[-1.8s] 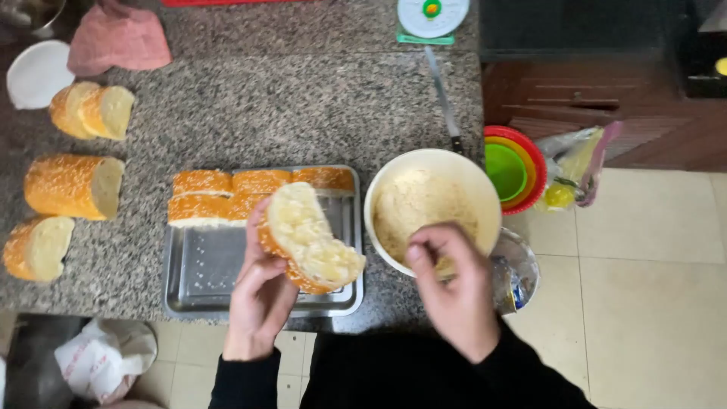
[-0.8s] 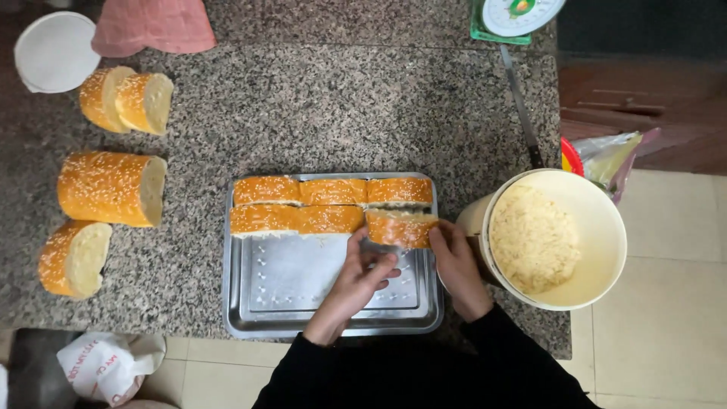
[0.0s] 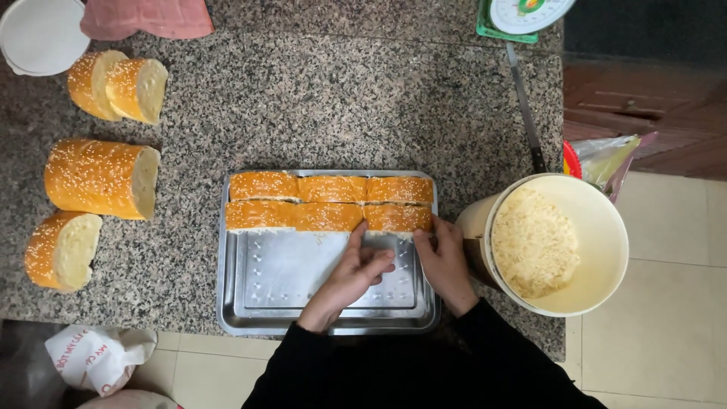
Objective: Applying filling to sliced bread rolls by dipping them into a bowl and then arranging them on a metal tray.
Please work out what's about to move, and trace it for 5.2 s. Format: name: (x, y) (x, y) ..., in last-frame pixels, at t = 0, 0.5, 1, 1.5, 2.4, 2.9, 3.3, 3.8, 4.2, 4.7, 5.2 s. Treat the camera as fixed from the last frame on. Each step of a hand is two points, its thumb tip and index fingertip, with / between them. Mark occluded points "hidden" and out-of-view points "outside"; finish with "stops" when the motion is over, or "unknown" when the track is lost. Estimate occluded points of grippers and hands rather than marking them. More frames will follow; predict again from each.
sesame bread slice: (136, 183) (136, 183) (136, 183) (130, 172) (316, 278) (487, 282) (590, 241) (557, 236) (556, 238) (548, 242) (527, 245)
left hand: (394, 254)/(363, 223) (319, 249)/(321, 225) (133, 232)/(142, 244) (115, 176)/(122, 198) (281, 274)/(254, 239) (514, 335)/(451, 225) (596, 286)/(622, 219) (570, 277)/(574, 220) (571, 276)/(578, 222) (537, 269)/(553, 184) (522, 265)/(522, 189)
right hand: (417, 231)/(431, 216) (409, 251)/(444, 213) (388, 253)/(393, 221) (392, 239)/(392, 215) (361, 331)/(366, 245) (546, 348)/(537, 258) (711, 265)/(706, 246) (691, 248)/(677, 230) (693, 248)/(679, 230) (637, 285)/(634, 248) (645, 269)/(651, 259)

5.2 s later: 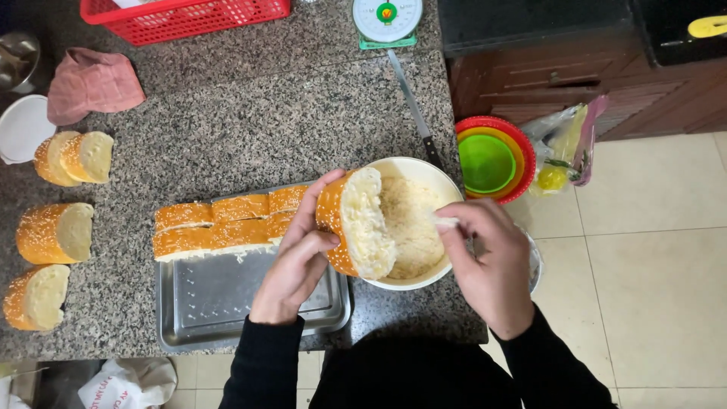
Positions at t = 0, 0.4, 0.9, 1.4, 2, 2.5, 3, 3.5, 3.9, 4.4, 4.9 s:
sesame bread slice: (356, 224) (369, 229) (358, 227) (352, 225) (341, 219) (385, 212) (427, 238) (419, 212) (418, 220) (415, 209) (379, 222)
left hand: (331, 240)/(337, 174) (352, 254)/(361, 179) (336, 247)/(341, 174) (328, 247)/(332, 175) (314, 245)/(313, 170) (362, 252)/(338, 176) (434, 293)/(429, 171) (419, 250)/(430, 187) (423, 248)/(429, 201) (412, 251)/(418, 183) (352, 236)/(363, 165)
right hand: (444, 225)/(440, 214) (388, 246)/(390, 241) (398, 261)/(397, 242) (410, 252)/(408, 233) (434, 248)/(412, 235) (414, 256)/(429, 194) (442, 234)/(432, 190) (502, 189)/(501, 174) (501, 188)/(495, 177) (500, 191)/(493, 183) (401, 242)/(397, 214)

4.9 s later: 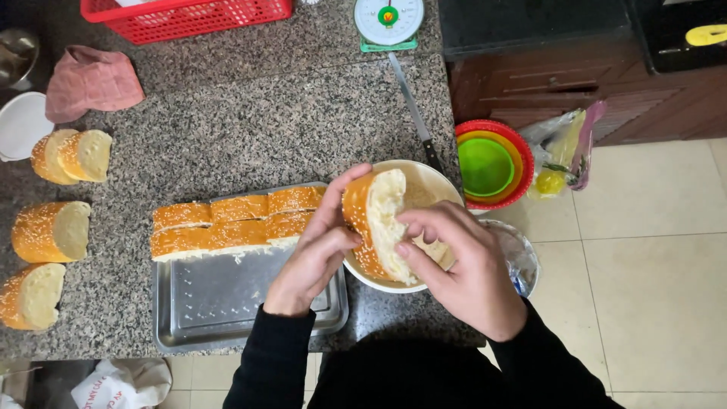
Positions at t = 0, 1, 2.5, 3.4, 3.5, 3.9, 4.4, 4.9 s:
sesame bread slice: (377, 225) (345, 224) (345, 249) (312, 255) (302, 257) (234, 260) (165, 305) (157, 281)
left hand: (351, 238)/(362, 168) (313, 251)/(321, 169) (320, 270)/(330, 189) (293, 274)/(302, 193) (284, 274)/(293, 194) (222, 282)/(225, 206) (163, 319)/(149, 294) (140, 301)/(144, 285)
right hand: (399, 245)/(396, 217) (415, 252)/(413, 240) (407, 259)/(408, 263) (379, 275)/(389, 234) (371, 268)/(375, 244) (308, 267)/(315, 248) (225, 313)/(232, 295) (204, 272)/(228, 267)

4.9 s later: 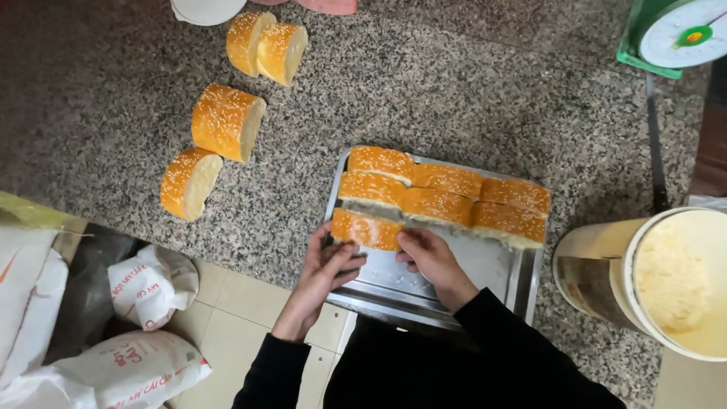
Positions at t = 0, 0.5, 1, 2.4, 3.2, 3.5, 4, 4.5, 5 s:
sesame bread slice: (191, 184) (191, 184) (191, 184) (189, 179) (296, 241) (485, 284) outside (703, 290) outside
left hand: (349, 245)/(331, 223) (343, 235)/(330, 213) (342, 236)/(330, 214) (161, 183)/(179, 204) (265, 244)/(243, 207) (466, 278)/(444, 242) outside (710, 333)/outside outside
right hand: (397, 234)/(401, 233) (392, 225)/(400, 225) (392, 226)/(400, 227) (429, 223)/(418, 218) (432, 261)/(421, 242) (506, 344)/(523, 250) outside outside outside

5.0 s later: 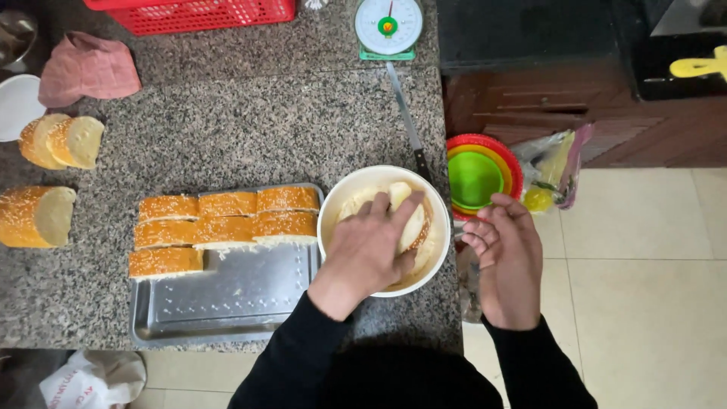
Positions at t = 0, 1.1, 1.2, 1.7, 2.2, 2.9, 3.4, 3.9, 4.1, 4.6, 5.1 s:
sesame bread slice: (409, 218) (355, 238) (353, 238) (356, 240) (352, 240) (338, 217) (345, 226) (348, 229) (348, 230) (341, 226) (413, 229)
left hand: (414, 257)/(418, 197) (329, 262)/(333, 181) (329, 268)/(336, 184) (331, 268)/(338, 184) (327, 267)/(331, 185) (316, 241)/(306, 172) (331, 256)/(316, 178) (334, 260)/(322, 180) (332, 262)/(323, 182) (315, 260)/(294, 176) (371, 284)/(355, 211)
right hand: (499, 211)/(497, 197) (403, 244)/(396, 246) (401, 256)/(399, 261) (407, 248)/(429, 240) (404, 249)/(417, 214) (374, 268)/(379, 265) (400, 245)/(417, 229) (404, 254)/(421, 224) (380, 266)/(401, 216) (405, 264)/(409, 208) (449, 244)/(431, 183)

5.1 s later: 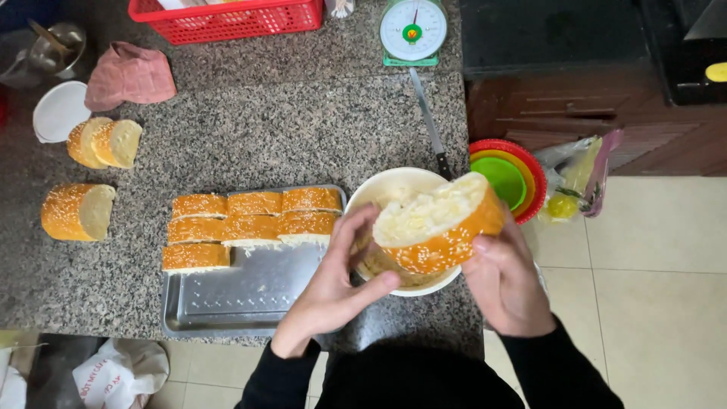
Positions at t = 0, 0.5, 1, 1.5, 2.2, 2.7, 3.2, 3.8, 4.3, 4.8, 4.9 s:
sesame bread slice: (440, 225) (436, 234) (437, 232) (436, 223) (438, 233) (383, 218) (383, 227) (369, 239) (340, 266) (293, 262) (283, 262)
left hand: (396, 279)/(380, 209) (431, 278)/(454, 184) (438, 263)/(445, 207) (440, 259)/(449, 199) (441, 265)/(449, 212) (355, 237)/(358, 166) (347, 242)/(353, 169) (340, 266)/(346, 182) (311, 291)/(324, 201) (267, 286)/(280, 203) (255, 282)/(269, 205)
right hand: (474, 241)/(456, 183) (456, 236)/(444, 198) (501, 199)/(501, 184) (504, 202)/(499, 192) (504, 198)/(495, 190) (469, 213)/(460, 197) (437, 239)/(429, 239) (420, 257)/(427, 216) (372, 244)/(370, 255) (316, 259)/(338, 241) (321, 245)/(344, 227)

